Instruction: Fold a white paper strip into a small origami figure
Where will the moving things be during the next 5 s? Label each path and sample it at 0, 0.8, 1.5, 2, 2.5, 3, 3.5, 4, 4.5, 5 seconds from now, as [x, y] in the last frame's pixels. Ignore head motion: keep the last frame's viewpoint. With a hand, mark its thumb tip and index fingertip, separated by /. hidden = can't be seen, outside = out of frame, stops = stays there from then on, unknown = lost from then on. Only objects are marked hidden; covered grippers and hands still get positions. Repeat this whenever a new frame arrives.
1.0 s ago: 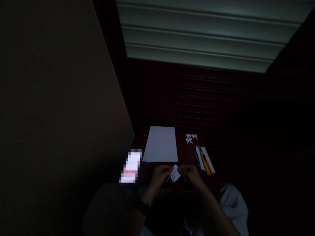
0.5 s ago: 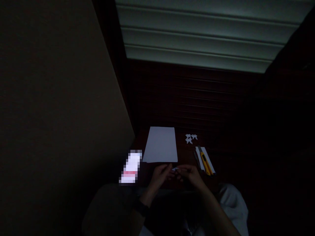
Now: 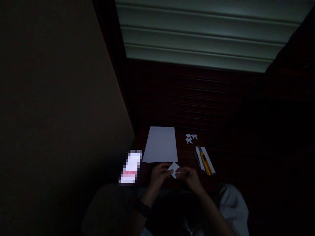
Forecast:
left hand: [172, 170]/[171, 165] [172, 170]/[170, 162] [174, 171]/[175, 166] [175, 172]/[176, 169] [171, 168]/[172, 166] [176, 180]/[176, 170] [175, 175]/[176, 170] [175, 176]/[176, 173] [175, 178]/[176, 175] [175, 178]/[176, 177]
right hand: [177, 175]/[177, 172] [178, 175]/[178, 171] [180, 172]/[179, 166] [180, 172]/[178, 170] [179, 177]/[176, 170] [180, 176]/[178, 170] [179, 175]/[178, 171] [179, 177]/[178, 172] [179, 178]/[178, 175] [179, 178]/[178, 177]

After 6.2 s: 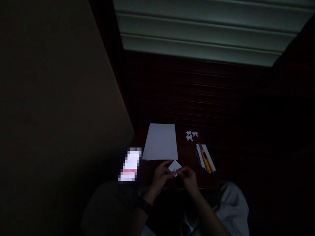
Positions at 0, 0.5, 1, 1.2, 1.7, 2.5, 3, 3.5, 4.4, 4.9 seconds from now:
left hand: [175, 173]/[173, 162] [175, 173]/[173, 163] [175, 172]/[172, 163] [175, 172]/[172, 163] [175, 169]/[174, 173] unknown
right hand: [179, 171]/[179, 173] [179, 172]/[179, 173] [179, 172]/[180, 173] [178, 172]/[180, 174] [181, 171]/[183, 170] [181, 167]/[181, 168] [178, 170]/[178, 167] [179, 170]/[178, 170] [179, 169]/[178, 163] [179, 172]/[178, 170]

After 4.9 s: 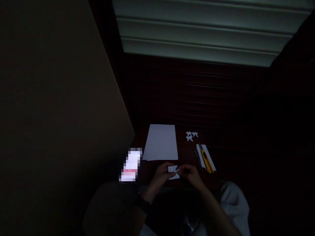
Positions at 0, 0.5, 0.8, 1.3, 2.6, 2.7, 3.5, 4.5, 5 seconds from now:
right hand: [179, 172]/[178, 170] [181, 171]/[179, 170] [181, 174]/[177, 171] [181, 175]/[179, 175] [180, 176]/[175, 171] [179, 177]/[174, 171] [181, 170]/[179, 167] [183, 176]/[177, 172] [183, 179]/[176, 171]

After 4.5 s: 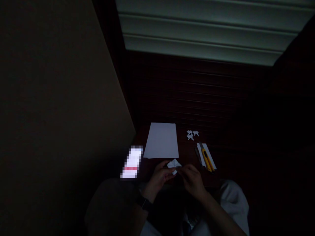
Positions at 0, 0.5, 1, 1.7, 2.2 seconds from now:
right hand: [183, 174]/[178, 170] [183, 177]/[177, 169] [181, 168]/[179, 170] [181, 168]/[181, 172] [182, 169]/[184, 171]

